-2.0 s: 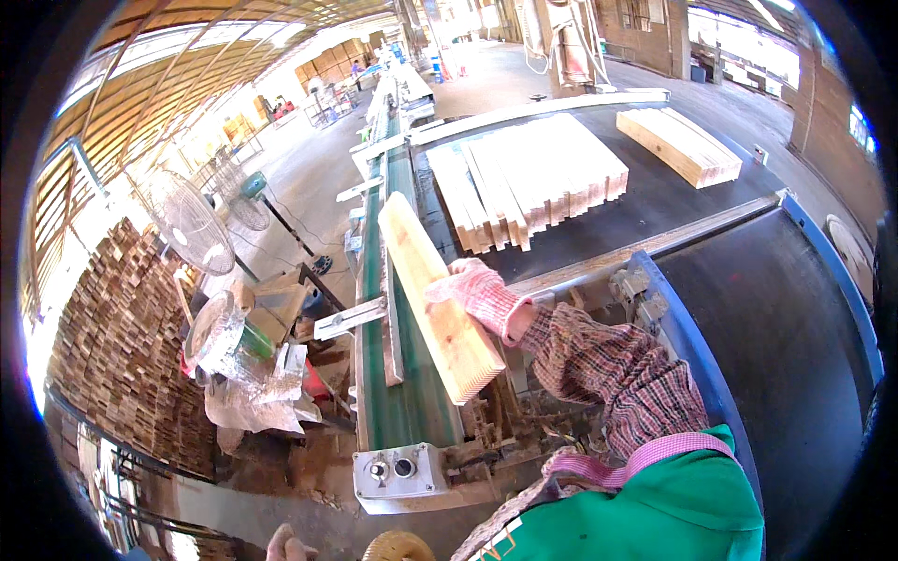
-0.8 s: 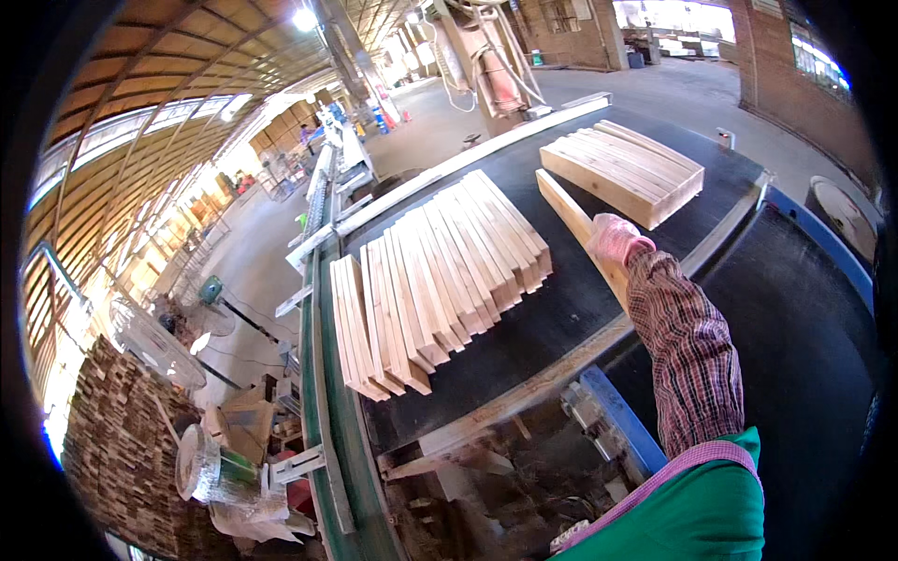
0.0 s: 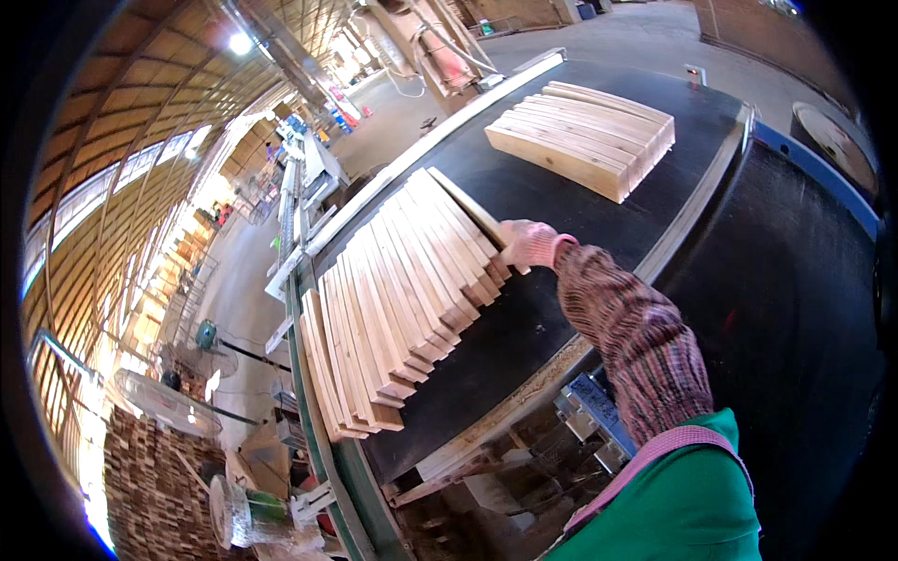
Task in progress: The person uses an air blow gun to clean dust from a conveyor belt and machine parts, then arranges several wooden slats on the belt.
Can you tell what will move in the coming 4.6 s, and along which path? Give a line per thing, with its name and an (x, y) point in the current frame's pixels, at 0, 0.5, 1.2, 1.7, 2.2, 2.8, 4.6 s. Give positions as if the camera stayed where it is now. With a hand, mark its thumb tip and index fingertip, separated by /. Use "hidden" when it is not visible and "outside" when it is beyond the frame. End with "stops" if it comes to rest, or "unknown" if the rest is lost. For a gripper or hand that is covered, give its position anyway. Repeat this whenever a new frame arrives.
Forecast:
bundle of wooden slats: (582, 137) (582, 137) (582, 137) (591, 143) (563, 163) (513, 211) hidden
left hand: outside (226, 455)/(217, 420) (594, 247)/(563, 236) (611, 185)/(568, 194) (532, 212)/(514, 221) (557, 277)/(513, 281) outside
right hand: (507, 263)/(515, 248) (553, 240)/(560, 215) (658, 124)/(686, 125) (652, 126)/(663, 122) (606, 154)/(607, 146) (557, 185)/(548, 177) unknown

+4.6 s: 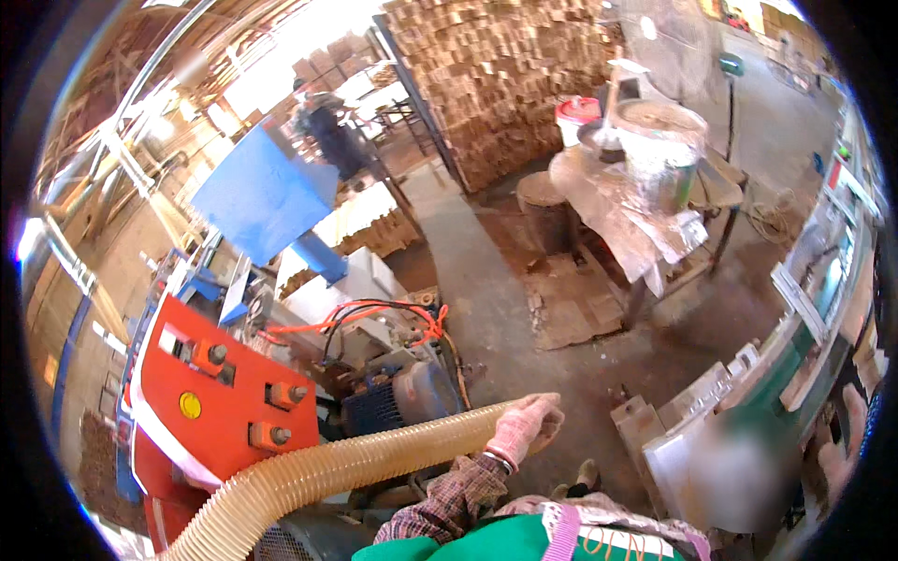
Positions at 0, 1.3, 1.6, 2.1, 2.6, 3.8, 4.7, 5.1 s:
left hand: (552, 407)/(551, 405) (573, 276)/(578, 281) (599, 273)/(599, 282) (656, 284)/(645, 279) (656, 283)/(655, 294) (583, 262)/(582, 280) (571, 259)/(570, 275) (529, 214)/(534, 228)

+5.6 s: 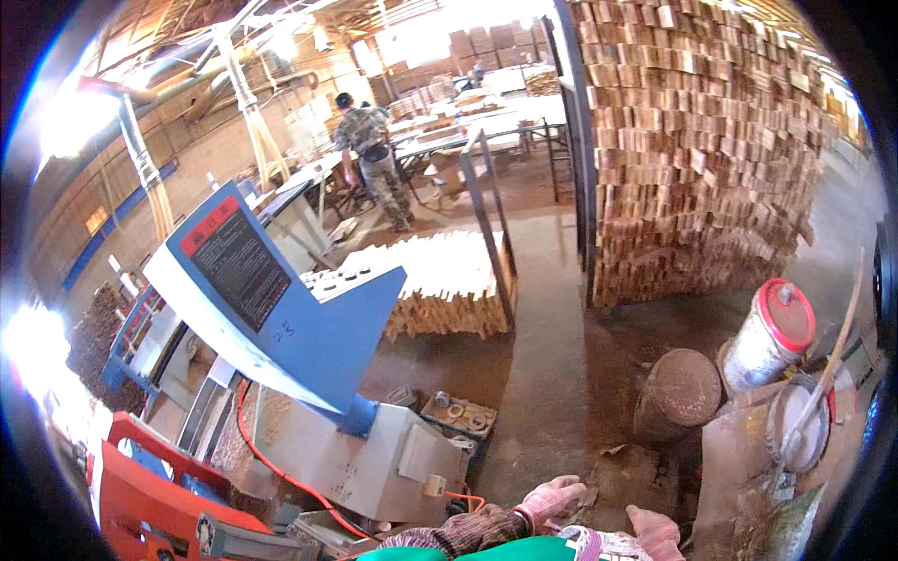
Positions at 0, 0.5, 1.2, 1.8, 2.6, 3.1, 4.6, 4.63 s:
left hand: (586, 488)/(579, 479) (568, 454)/(569, 459) (597, 360)/(602, 373) (599, 317)/(601, 335) (584, 289)/(586, 296) (588, 287)/(586, 297) (661, 469)/(652, 469) (659, 481)/(650, 480)
right hand: (624, 537)/(647, 508) (621, 499)/(634, 471) (636, 395)/(634, 378) (637, 358)/(639, 352) (609, 322)/(615, 323) (612, 313)/(615, 316) (613, 477)/(620, 492) (612, 486)/(619, 501)

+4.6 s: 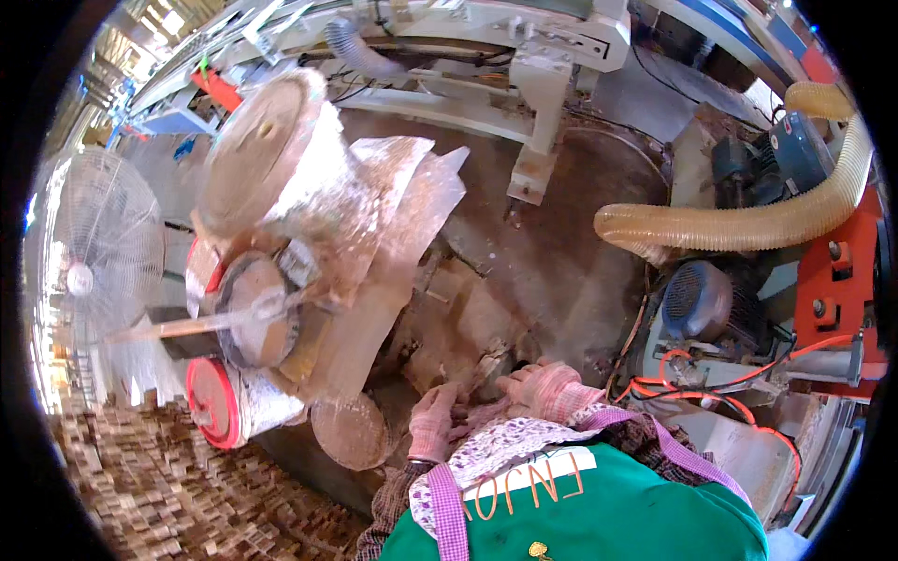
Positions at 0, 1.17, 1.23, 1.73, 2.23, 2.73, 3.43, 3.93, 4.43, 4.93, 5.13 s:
left hand: (455, 386)/(461, 389) (487, 166)/(486, 169) (487, 150)/(487, 155) (464, 65)/(467, 73) (436, 110)/(432, 114) (404, 123)/(401, 127) (323, 89)/(327, 99) (313, 88)/(320, 97) (291, 99)/(289, 103) (242, 96)/(247, 101) (224, 102)/(228, 107)
right hand: (511, 414)/(505, 384) (540, 186)/(541, 180) (539, 175)/(542, 169) (548, 65)/(539, 55) (544, 29)/(542, 24) outside (333, 20)/(333, 27) (303, 30)/(302, 38) (275, 28)/(272, 39) (240, 56)/(239, 63) (216, 76)/(222, 83)

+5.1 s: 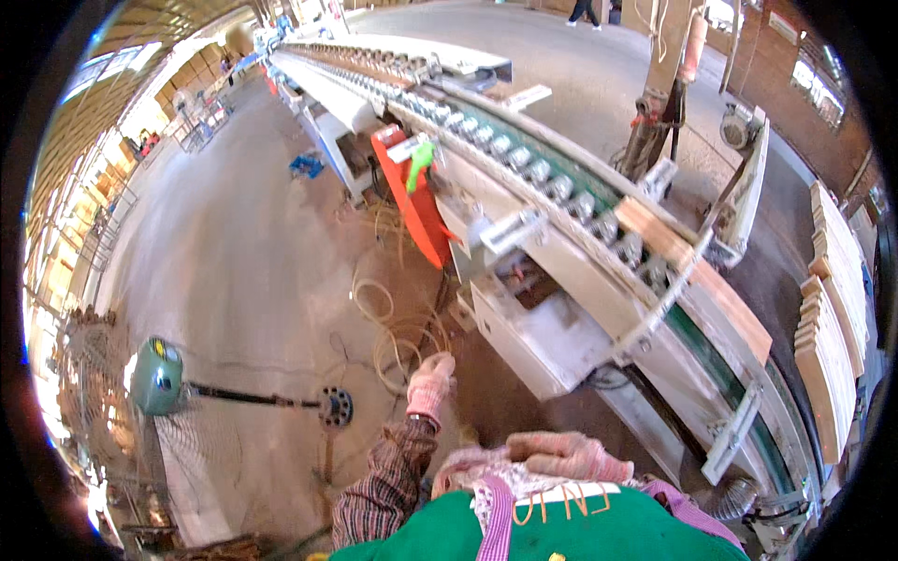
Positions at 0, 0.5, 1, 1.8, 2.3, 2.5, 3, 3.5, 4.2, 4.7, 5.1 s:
green air blow gun: (418, 161) (418, 161) (424, 161) (408, 348) (386, 350) (405, 323) (417, 387) (586, 552) outside (480, 487) (483, 465)
left hand: (448, 358)/(446, 356) (414, 241)/(394, 232) (425, 188)/(418, 192) (388, 403)/(397, 386) (377, 436)/(389, 436) (363, 430)/(378, 430) (352, 415)/(361, 413) (390, 422)/(396, 414) (465, 466)/(466, 454) (388, 429)/(392, 425) (369, 432)/(368, 431)
right hand: (528, 465)/(514, 444) (473, 383)/(475, 371) (449, 375)/(467, 372) (400, 359)/(416, 372) (391, 379)/(414, 386) (409, 345)/(430, 356) (405, 394)/(418, 406) (597, 536)/(581, 526) (639, 552)/(623, 543) (456, 474)/(452, 482) (459, 460)/(455, 474)

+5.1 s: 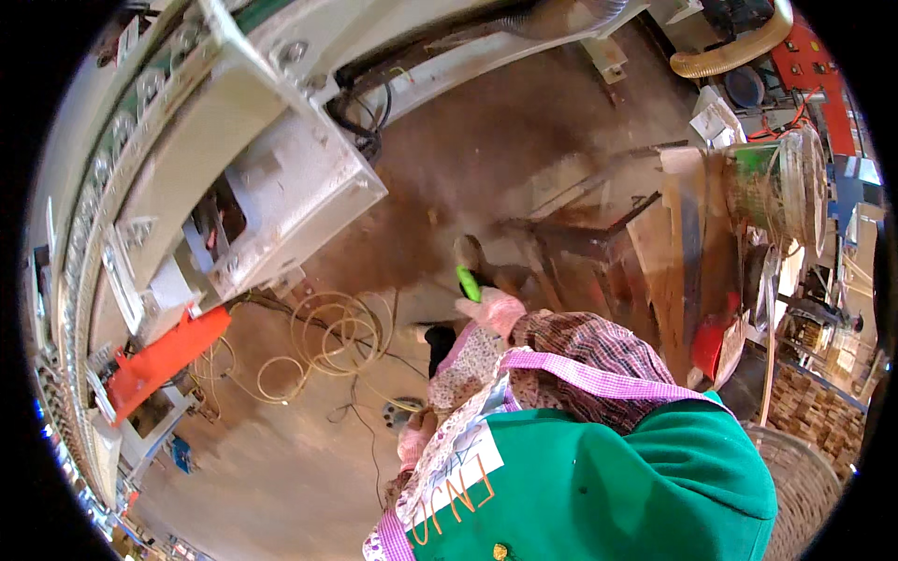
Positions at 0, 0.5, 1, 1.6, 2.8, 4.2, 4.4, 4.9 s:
green air blow gun: (469, 285) (505, 329) (457, 303) (582, 188) (260, 369) (157, 448) (150, 434) (221, 481)
left hand: (432, 414)/(430, 410) (420, 439)/(415, 427) (393, 454)/(388, 450) (363, 443)/(357, 438) (362, 441)/(367, 438) (321, 508)/(329, 503) (312, 513)/(320, 510) (283, 527)/(292, 523)
right hand: (461, 305)/(479, 306) (480, 335)/(492, 346) (441, 315)/(446, 328) (560, 183)/(559, 204) (272, 377)/(271, 358) (165, 455)/(157, 436) (159, 443)/(152, 424) (223, 484)/(217, 470)

